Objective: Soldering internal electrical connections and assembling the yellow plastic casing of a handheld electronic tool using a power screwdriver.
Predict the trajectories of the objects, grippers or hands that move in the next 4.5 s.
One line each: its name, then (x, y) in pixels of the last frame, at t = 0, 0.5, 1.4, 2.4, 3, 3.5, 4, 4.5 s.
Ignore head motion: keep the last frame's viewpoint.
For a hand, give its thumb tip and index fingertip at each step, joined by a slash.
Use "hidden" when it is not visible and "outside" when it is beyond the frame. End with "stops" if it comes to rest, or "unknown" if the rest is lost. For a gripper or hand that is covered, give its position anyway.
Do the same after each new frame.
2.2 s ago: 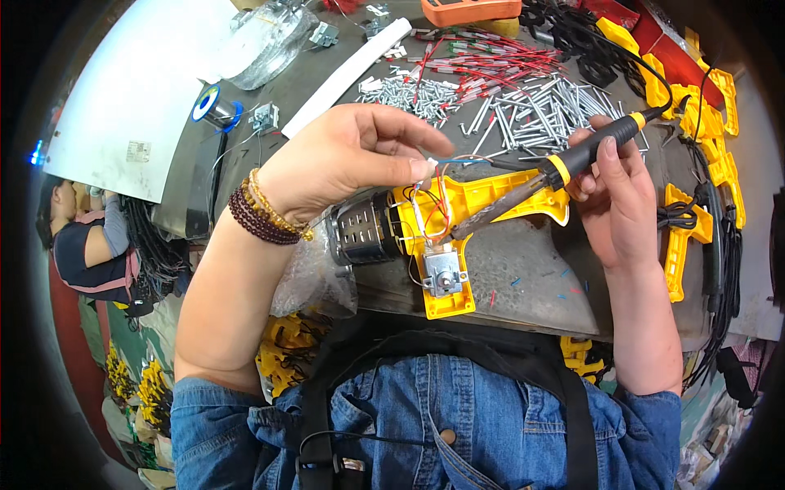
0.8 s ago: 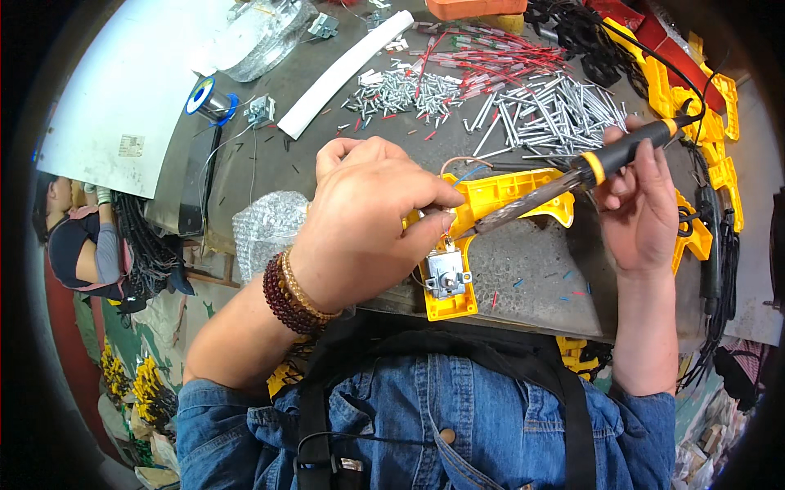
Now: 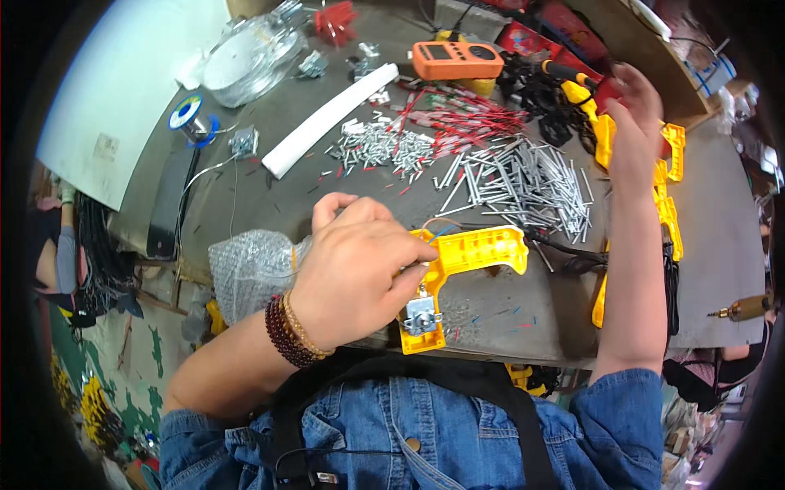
left hand: (414, 273)/(423, 260) (412, 277)/(423, 262) (409, 280)/(425, 262) (401, 294)/(415, 279) (399, 291)/(414, 282) (379, 276)/(392, 262) (382, 297)/(393, 293) (391, 304)/(397, 292)
right hand: (607, 103)/(617, 71) (435, 343)/(423, 323) (434, 343)/(417, 326) (432, 348)/(418, 336) (422, 345)/(430, 338) (422, 348)/(428, 339) (429, 351)/(423, 339) (431, 354)/(423, 340)

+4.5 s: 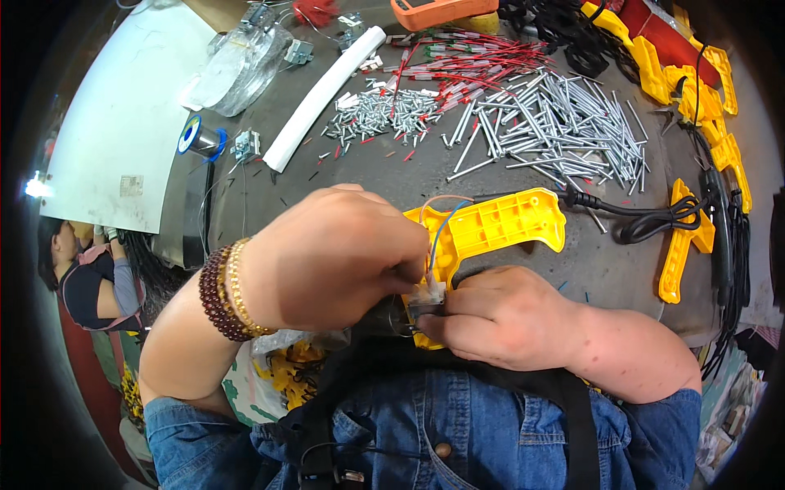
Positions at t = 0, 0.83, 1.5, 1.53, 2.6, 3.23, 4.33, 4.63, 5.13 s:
yellow tool body with bubble-wrapped metal head: (439, 245) (416, 251) (411, 260) (409, 260) (422, 257) (461, 246) (465, 245) (426, 259) (390, 256)
yellow plastic casing cover: (683, 233) (683, 233) (683, 233) (683, 233) (683, 233) (683, 233) (670, 240) (505, 261) (423, 267)
bundled black power cord: (655, 223) (655, 223) (655, 223) (655, 223) (687, 208) (669, 187) (636, 210) (623, 218) (623, 218)
left hand: (398, 290)/(399, 277) (420, 330)/(405, 299) (430, 332)/(416, 302) (431, 332)/(416, 302) (412, 324)/(396, 315) (406, 311)/(457, 248) (424, 317)/(458, 250) (413, 346)/(411, 283) (422, 355)/(415, 322)
right hand: (454, 344)/(442, 329) (460, 331)/(436, 298) (410, 238)/(406, 224) (410, 238)/(405, 224) (589, 226)/(585, 201) (591, 240)/(582, 223) (589, 217)/(584, 178) (509, 258)/(519, 194) (467, 336)/(468, 202)

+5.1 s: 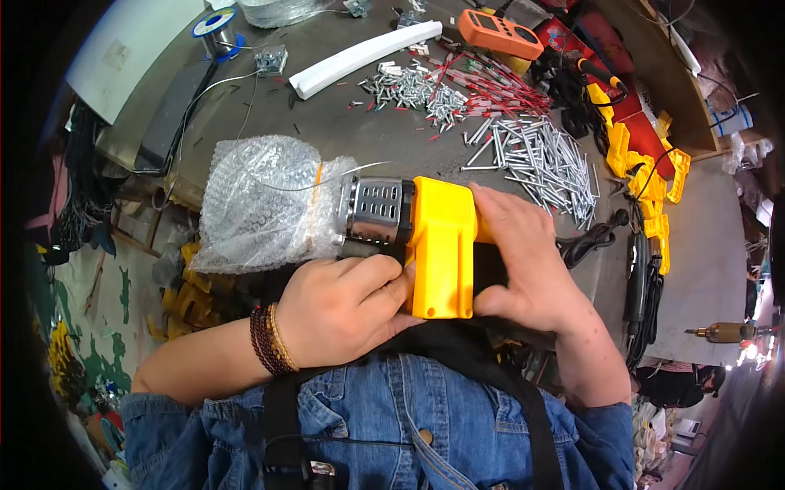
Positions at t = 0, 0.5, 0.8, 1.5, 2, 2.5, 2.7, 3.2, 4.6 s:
yellow tool body with bubble-wrapped metal head: (400, 216) (414, 230) (416, 231) (418, 262) (416, 268) (419, 272) (410, 217) (407, 205) (392, 201)
yellow plastic casing cover: (444, 230) (446, 237) (448, 239) (449, 245) (446, 247) (453, 239) (453, 235) (444, 236) (436, 223)
left hand: (399, 321)/(410, 283) (416, 313)/(464, 231) (402, 285)/(462, 235) (400, 278)/(467, 223) (401, 279)/(465, 220) (399, 278)/(423, 238) (398, 294)/(404, 269) (432, 327)/(450, 262) (391, 299)/(438, 253)
right hand: (463, 302)/(481, 192) (450, 314)/(479, 180) (465, 292)/(476, 186) (474, 319)/(483, 187) (476, 319)/(486, 183) (498, 240)/(472, 207) (500, 236)/(475, 206) (470, 324)/(470, 193) (473, 176)/(479, 198)

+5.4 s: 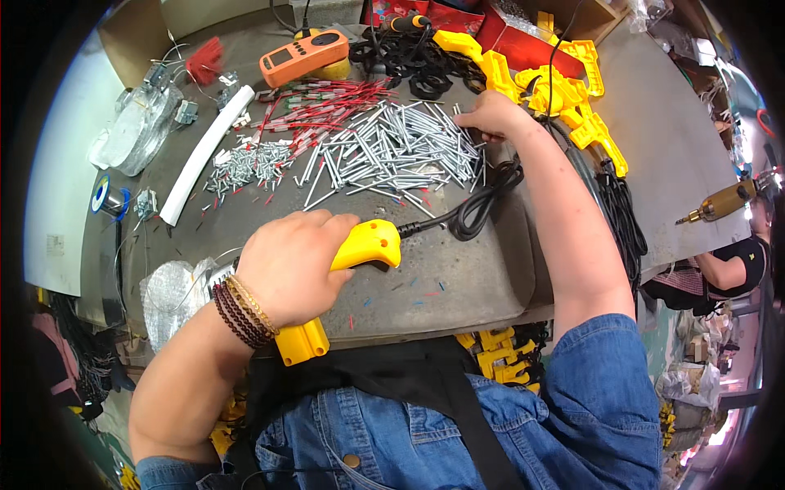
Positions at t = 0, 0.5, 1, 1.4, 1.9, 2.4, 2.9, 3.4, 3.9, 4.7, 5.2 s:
yellow tool body with bubble-wrapped metal head: (331, 257) (317, 261) (296, 282) (295, 280) (303, 282) (255, 285) stops
yellow plastic casing cover: (337, 254) (323, 258) (298, 285) (297, 282) (299, 301) (280, 284) stops
long silver screw: hidden (463, 89) (392, 208) hidden hidden hidden hidden hidden hidden hidden hidden
left hand: (344, 276)/(351, 223) (360, 260)/(351, 207) (331, 210)/(329, 191) (322, 198)/(320, 216) (331, 206)/(333, 196) (351, 221)/(351, 218) (317, 222)/(318, 194) (217, 207)/(208, 202) (227, 247)/(220, 235) (289, 364)/(273, 335) (272, 178)/(266, 172)
right hand: (460, 121)/(478, 127) (458, 110)/(466, 103) (385, 227)/(393, 222) (373, 281)/(366, 276) (340, 288)/(319, 276) outside unknown

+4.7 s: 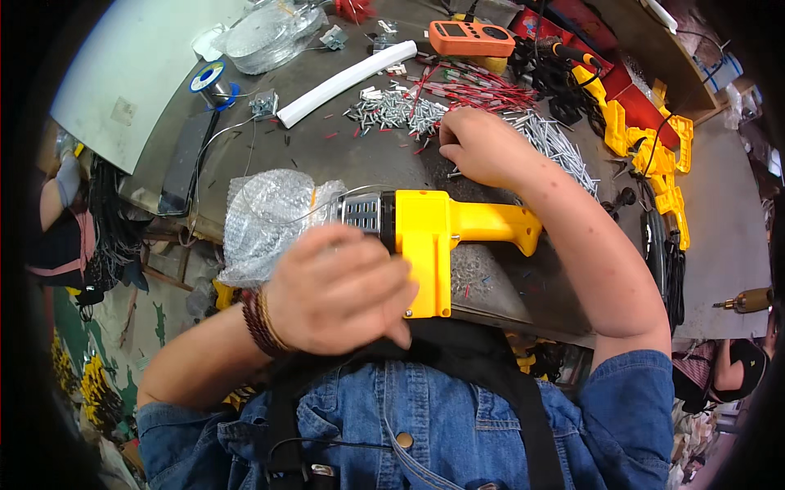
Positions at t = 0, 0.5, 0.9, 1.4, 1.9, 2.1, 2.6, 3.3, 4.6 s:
yellow tool body with bubble-wrapped metal head: (397, 220) (397, 220) (397, 220) (397, 220) (397, 220) (397, 220) (408, 247) (433, 233) (410, 257)
yellow plastic casing cover: (427, 230) (427, 230) (427, 230) (427, 230) (427, 230) (427, 230) (415, 249) (445, 231) (419, 287)
dark green power screwdriver: (654, 245) (654, 245) (654, 245) (654, 245) (654, 245) (654, 245) (654, 245) (651, 236) (630, 211)
left hand: (398, 314)/(400, 280) (411, 134)/(404, 126) (396, 111)/(393, 102) (416, 146)/(406, 142) (425, 154)/(412, 147) (462, 183)/(449, 173) (514, 204)/(503, 197) (466, 246)/(507, 202) (473, 246)/(501, 207)
right hand: (444, 149)/(450, 142) (423, 188)/(424, 180) (430, 160)/(435, 157) (408, 149)/(425, 139) (425, 182)/(429, 171) (430, 190)/(428, 181) (537, 234)/(540, 220) (651, 258)/(667, 246) (707, 277)/(656, 139)

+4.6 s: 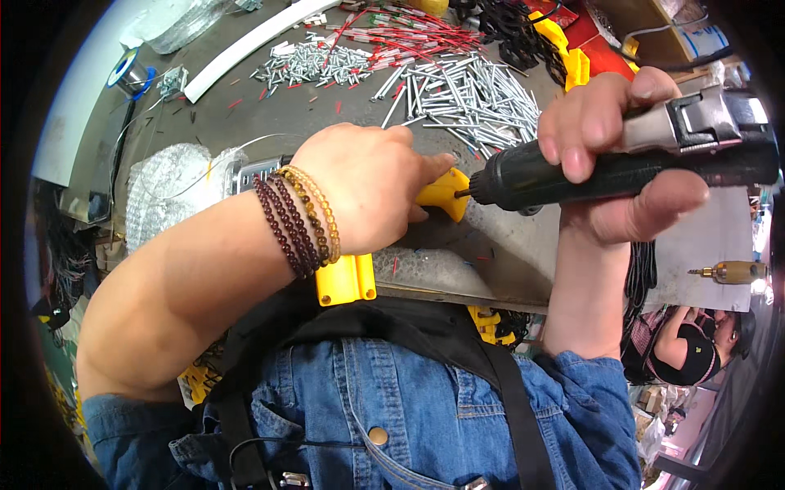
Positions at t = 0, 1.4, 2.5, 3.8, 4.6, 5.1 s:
yellow tool body with bubble-wrapped metal head: (337, 227) (340, 223) (364, 184) (332, 205) stops
yellow plastic casing cover: (350, 261) (359, 274) (398, 223) (365, 212) stops
dark green power screwdriver: (607, 165) (562, 101) (531, 395) (557, 227) (529, 231) (552, 211)
left hand: (408, 210)/(441, 162) (414, 216)/(442, 168) (428, 166)/(429, 151) (307, 239)/(326, 160) (305, 247)/(342, 139) (303, 249)/(334, 129)
right hand: (710, 262)/(646, 70) (715, 153)/outside unknown

